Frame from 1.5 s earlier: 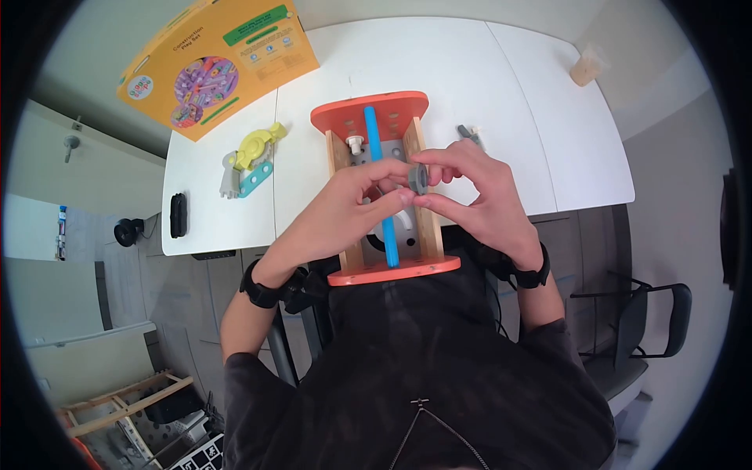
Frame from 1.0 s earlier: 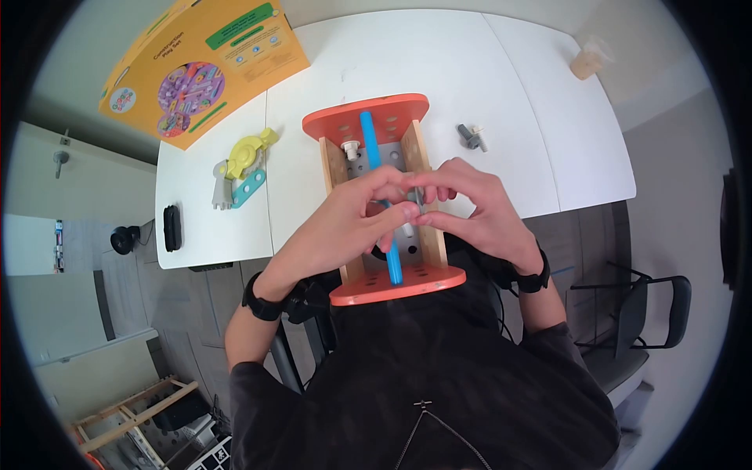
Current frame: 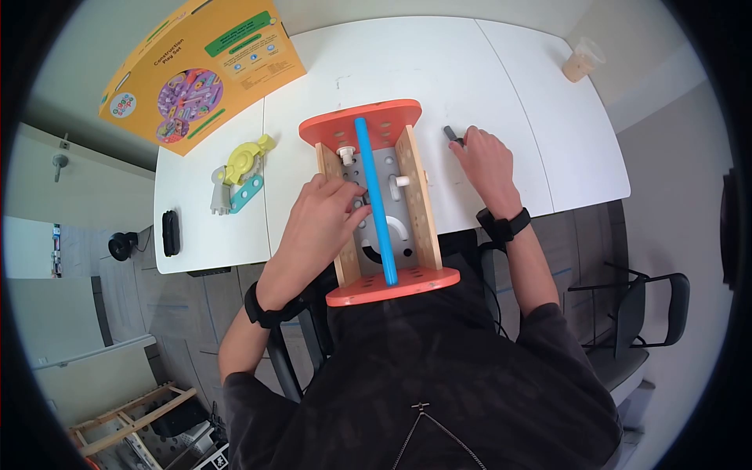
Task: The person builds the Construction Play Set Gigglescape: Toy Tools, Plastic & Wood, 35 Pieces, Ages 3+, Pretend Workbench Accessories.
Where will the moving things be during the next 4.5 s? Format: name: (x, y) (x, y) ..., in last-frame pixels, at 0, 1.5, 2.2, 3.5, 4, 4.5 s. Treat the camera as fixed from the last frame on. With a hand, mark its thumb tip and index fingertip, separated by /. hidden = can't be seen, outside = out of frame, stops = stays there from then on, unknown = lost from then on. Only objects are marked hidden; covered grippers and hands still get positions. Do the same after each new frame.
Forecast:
toy toolbox workbench with orange ends: (375, 206) (373, 204) (370, 203) (357, 206) stops
gray toy nut: (358, 201) (410, 220) (408, 223) (400, 224) stops
gray toy bolt: (454, 136) (444, 217) (440, 220) (426, 225) stops
left hand: (365, 211)/(360, 198) (408, 232)/(401, 216) (412, 234)/(401, 223) (401, 236)/(394, 223) stops
right hand: (454, 144)/(470, 145) (445, 224)/(444, 211) (443, 222)/(441, 214) (439, 216)/(432, 223) (439, 220)/(435, 217) (437, 216)/(436, 217)

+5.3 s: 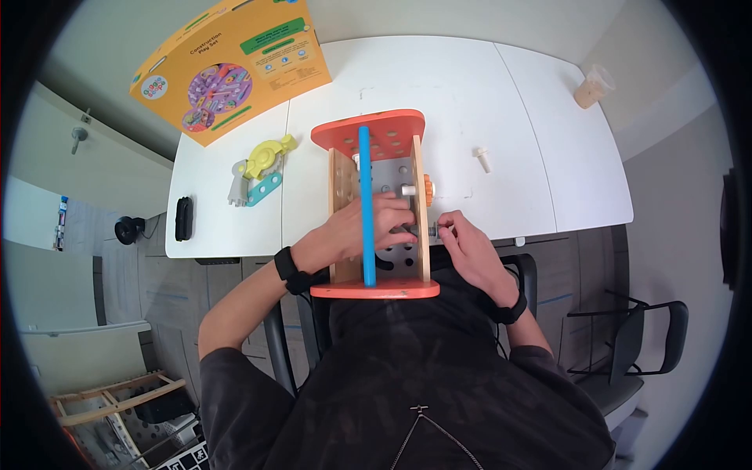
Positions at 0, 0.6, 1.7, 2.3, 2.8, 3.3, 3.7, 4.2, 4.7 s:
gray toy bolt: (435, 230) (435, 230) (432, 232) (431, 234) (431, 234) (431, 234) (403, 233) (401, 232) (401, 227)
right hand: (445, 223)/(444, 222) (443, 230)/(441, 230) (437, 234)/(436, 239) (444, 222)/(442, 245) (438, 229)/(439, 234) (437, 234)/(438, 229) (433, 222)/(429, 234) (432, 218)/(429, 238) (414, 248)/(421, 211)

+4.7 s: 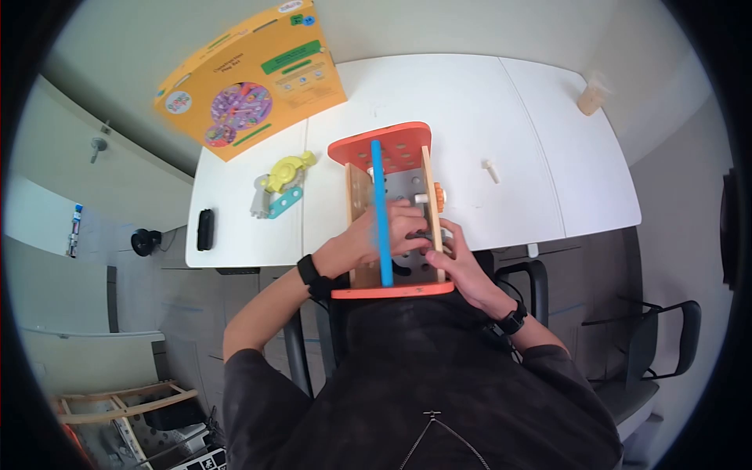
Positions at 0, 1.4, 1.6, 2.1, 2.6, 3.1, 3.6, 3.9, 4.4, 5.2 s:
toy toolbox workbench with orange ends: (389, 215) (391, 165) stops
gray toy bolt: (416, 235) (421, 203) stops
white toy bolt: (490, 169) (490, 169) (490, 169) (478, 164) (458, 156) (455, 160) stops
left hand: (426, 245)/(418, 232) (410, 180)/(419, 169) (415, 158)/(423, 149) (431, 157)/(437, 151) (435, 160)/(444, 151) (439, 169)/(440, 156) (455, 173)/(441, 166) (458, 168)/(441, 159) (460, 171)/(443, 162) (453, 175)/(442, 163)
right hand: (428, 253)/(435, 220) (463, 179)/(457, 159) (492, 145)/(502, 147) (488, 162)/(500, 159) (467, 158)/(465, 145) (467, 164)/(453, 148) (458, 162)/(466, 145) (448, 158)/(464, 150) (445, 159)/(464, 149) (452, 151)/(471, 146)

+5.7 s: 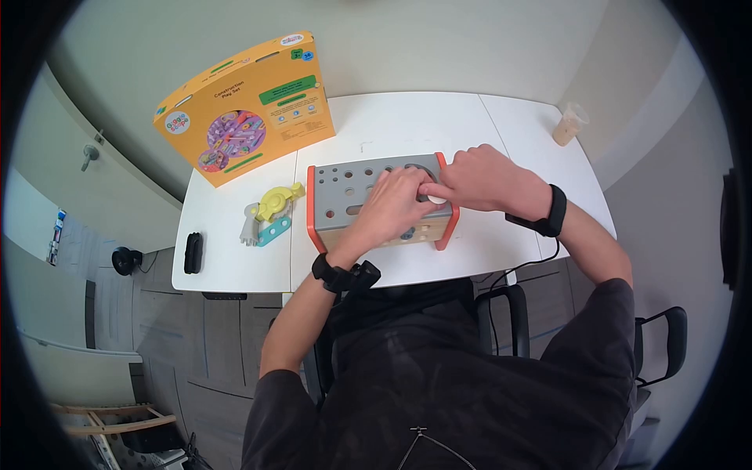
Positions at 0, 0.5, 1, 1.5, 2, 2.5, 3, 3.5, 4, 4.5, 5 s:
left hand: (435, 202)/(427, 191) (438, 204)/(424, 198) (439, 211)/(425, 189) (438, 211)/(430, 172) (434, 211)/(420, 190) (432, 209)/(424, 189) (433, 210)/(426, 185) (423, 203)/(430, 178) (417, 206)/(432, 176) (421, 207)/(439, 178) (278, 192)/(279, 187)
right hand: (440, 193)/(456, 179) (443, 192)/(451, 187) (438, 191)/(441, 184) (439, 192)/(444, 180) (437, 196)/(437, 186) (438, 194)/(445, 187) (440, 192)/(441, 183) (438, 192)/(447, 185) (438, 198)/(444, 187) (431, 201)/(447, 195) (433, 198)/(444, 189)

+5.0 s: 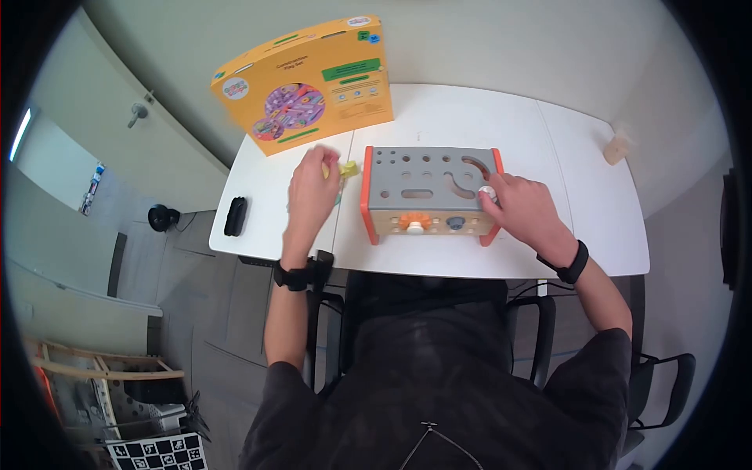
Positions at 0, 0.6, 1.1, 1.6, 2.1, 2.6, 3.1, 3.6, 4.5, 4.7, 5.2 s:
teal three-hole strip: (331, 203) (334, 203) (385, 188) (383, 196) (378, 193) (369, 194) stops
yellow and gray toy circular saw: (337, 172) (337, 172) (337, 172) (337, 172) (325, 178) (325, 110) (373, 137) (376, 149) (371, 150) (372, 157) (374, 160)
left hand: (334, 166)/(335, 162) (325, 209)/(323, 208) (372, 200)/(367, 190) (328, 178)/(322, 153) (311, 194)/(299, 177) (338, 127)/(330, 106) (377, 143)/(379, 112) (383, 150)/(385, 118) (386, 160)/(384, 124) (384, 158)/(376, 138) (384, 161)/(371, 144)
right hand: (486, 194)/(497, 188) (485, 193)/(502, 192) (430, 207)/(438, 181) (407, 212)/(418, 192) (403, 211)/(415, 189) (428, 174)/(435, 156) (431, 167)/(434, 159) (395, 181)/(400, 162) (383, 183)/(397, 170) (380, 205)/(394, 189) (383, 205)/(395, 188)

